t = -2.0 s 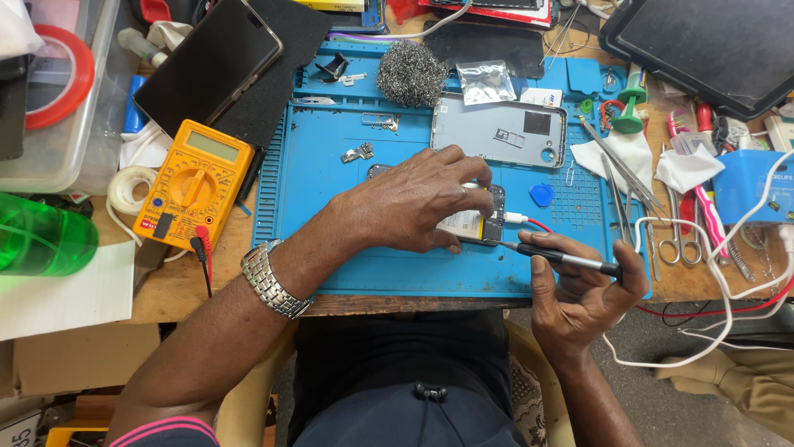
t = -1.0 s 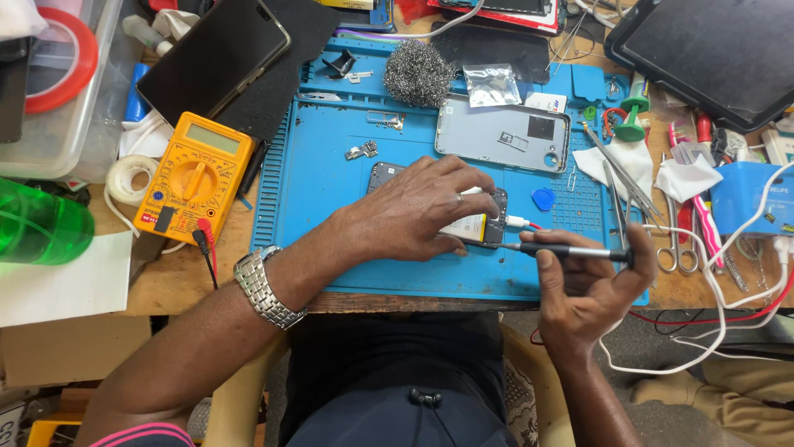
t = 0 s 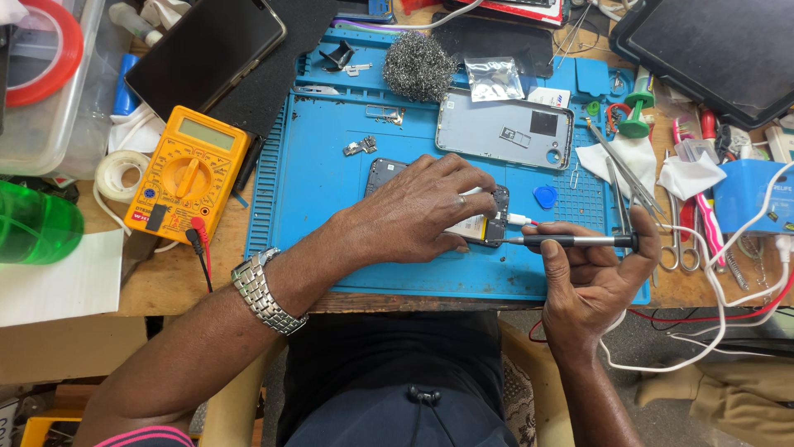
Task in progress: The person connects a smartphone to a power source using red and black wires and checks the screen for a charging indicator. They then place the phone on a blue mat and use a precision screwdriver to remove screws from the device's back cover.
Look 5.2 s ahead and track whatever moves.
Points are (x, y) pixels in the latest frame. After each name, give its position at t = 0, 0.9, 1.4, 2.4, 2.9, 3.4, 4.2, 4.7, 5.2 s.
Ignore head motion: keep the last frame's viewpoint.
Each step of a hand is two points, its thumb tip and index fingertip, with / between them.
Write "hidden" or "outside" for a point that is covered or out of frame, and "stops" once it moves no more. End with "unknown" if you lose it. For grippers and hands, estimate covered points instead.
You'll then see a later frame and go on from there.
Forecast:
black and silver precision screwdriver: (571, 241) (524, 233) (530, 220) (527, 220) (538, 223) (536, 223) (545, 109) (512, 114) (516, 112)
left hand: (461, 253)/(493, 216) (459, 253)/(486, 228) (463, 250)/(485, 227) (463, 247)/(487, 220) (464, 246)/(500, 204) (464, 246)/(504, 183) (457, 151)/(454, 134) (447, 130)/(450, 116) (451, 135)/(452, 121)
right hand: (550, 240)/(630, 215) (505, 241)/(542, 197) (512, 234)/(543, 189) (501, 235)/(538, 191) (506, 236)/(540, 190) (503, 234)/(539, 188) (528, 118)/(581, 53) (494, 124)/(534, 64) (497, 124)/(539, 63)

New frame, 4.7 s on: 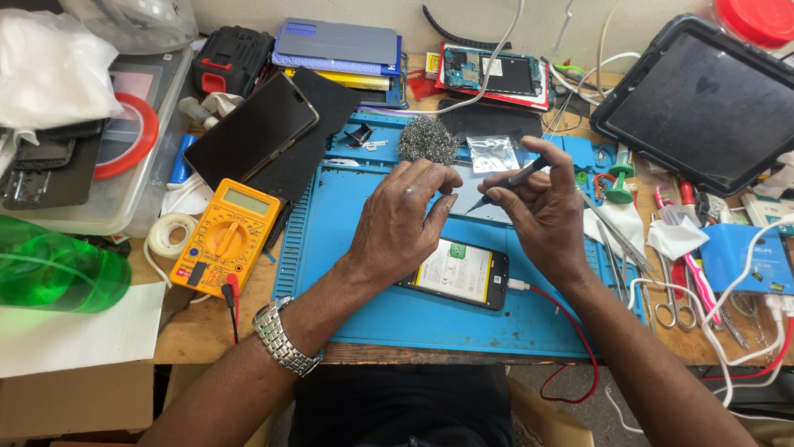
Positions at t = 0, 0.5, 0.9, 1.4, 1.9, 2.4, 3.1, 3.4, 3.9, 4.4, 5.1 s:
black and silver precision screwdriver: (510, 183) (513, 180) (568, 201) (582, 308) (581, 321) (580, 323) (549, 292) (543, 282) (543, 277) stops
left hand: (454, 198)/(456, 186) (457, 201)/(458, 190) (475, 240)/(475, 220) (476, 308)/(510, 252) (476, 306)/(509, 254) (475, 308)/(507, 255) (474, 302)/(503, 247) (475, 296)/(501, 244) (474, 297)/(497, 245) (473, 295)/(495, 244) (471, 301)/(488, 236)
right hand: (494, 191)/(525, 143) (497, 190)/(530, 142) (553, 204)/(603, 161) (567, 303)/(632, 311) (568, 313)/(628, 324) (567, 315)/(626, 324) (532, 300)/(574, 268) (517, 291)/(549, 252) (523, 292)/(545, 250) stops

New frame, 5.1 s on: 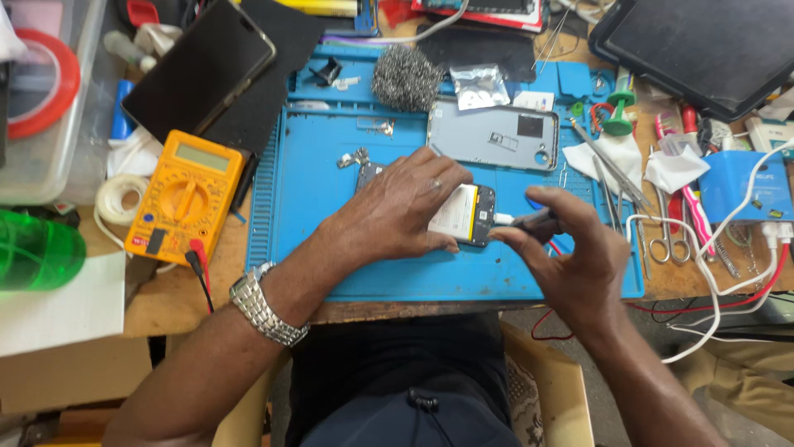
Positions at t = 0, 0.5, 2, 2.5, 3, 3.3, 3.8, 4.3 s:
black and silver precision screwdriver: (528, 223) (518, 228) (542, 127) (551, 134) (540, 144) stops
left hand: (451, 255)/(467, 184) (449, 251)/(463, 180) (441, 163)/(438, 152) (453, 213)/(457, 175) (452, 252)/(462, 187) stops
right hand: (502, 240)/(527, 189) (499, 243)/(520, 200) (527, 132)/(571, 76) (538, 132)/(595, 76) (524, 141)/(570, 89) (522, 142)/(568, 90) stops

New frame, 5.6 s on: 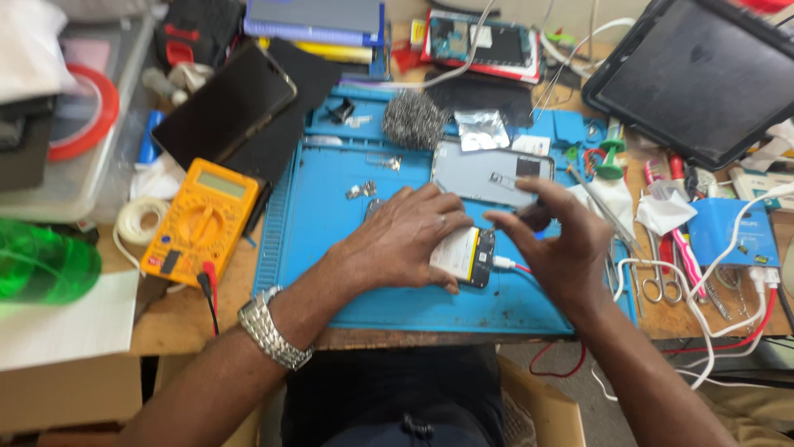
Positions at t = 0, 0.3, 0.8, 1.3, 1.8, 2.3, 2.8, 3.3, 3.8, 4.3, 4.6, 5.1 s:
black and silver precision screwdriver: (526, 216) (524, 211) (523, 212) (519, 207) (504, 210) (521, 213) (535, 165) (539, 166) (546, 210) (540, 217) (541, 220) (537, 226)
left hand: (453, 301)/(470, 224) (453, 299)/(470, 223) (455, 297)/(472, 222) (453, 297)/(471, 222) (454, 299)/(468, 222) (453, 301)/(470, 224) (456, 188)/(450, 170) (454, 190)/(451, 176) (453, 267)/(465, 221) (454, 273)/(464, 224) stops
right hand: (495, 221)/(517, 177) (490, 219)/(516, 173) (491, 221)/(516, 175) (487, 215)/(516, 169) (491, 229)/(501, 182) (495, 222)/(522, 172) (524, 172)/(567, 117) (527, 170)/(572, 118) (529, 216)/(577, 161) (527, 222)/(572, 171) (527, 225)/(573, 176) (522, 234)/(564, 188)

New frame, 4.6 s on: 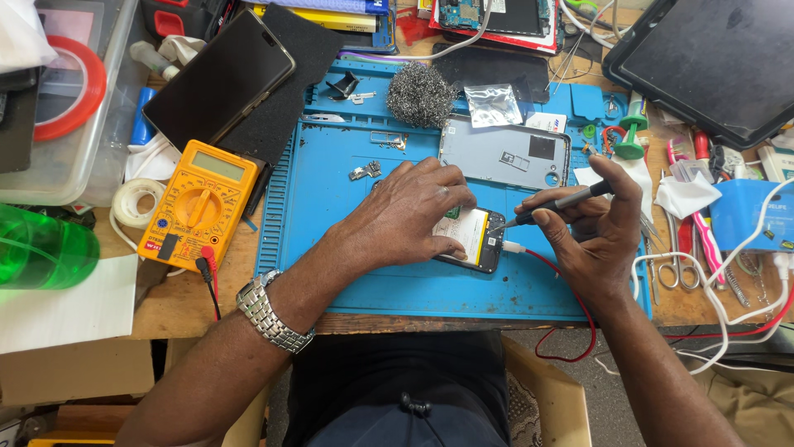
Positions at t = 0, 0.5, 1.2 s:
black and silver precision screwdriver: (552, 207) (548, 214) (527, 220)
right hand: (537, 213)/(589, 161) (531, 222)/(578, 173) (494, 227)/(520, 179)

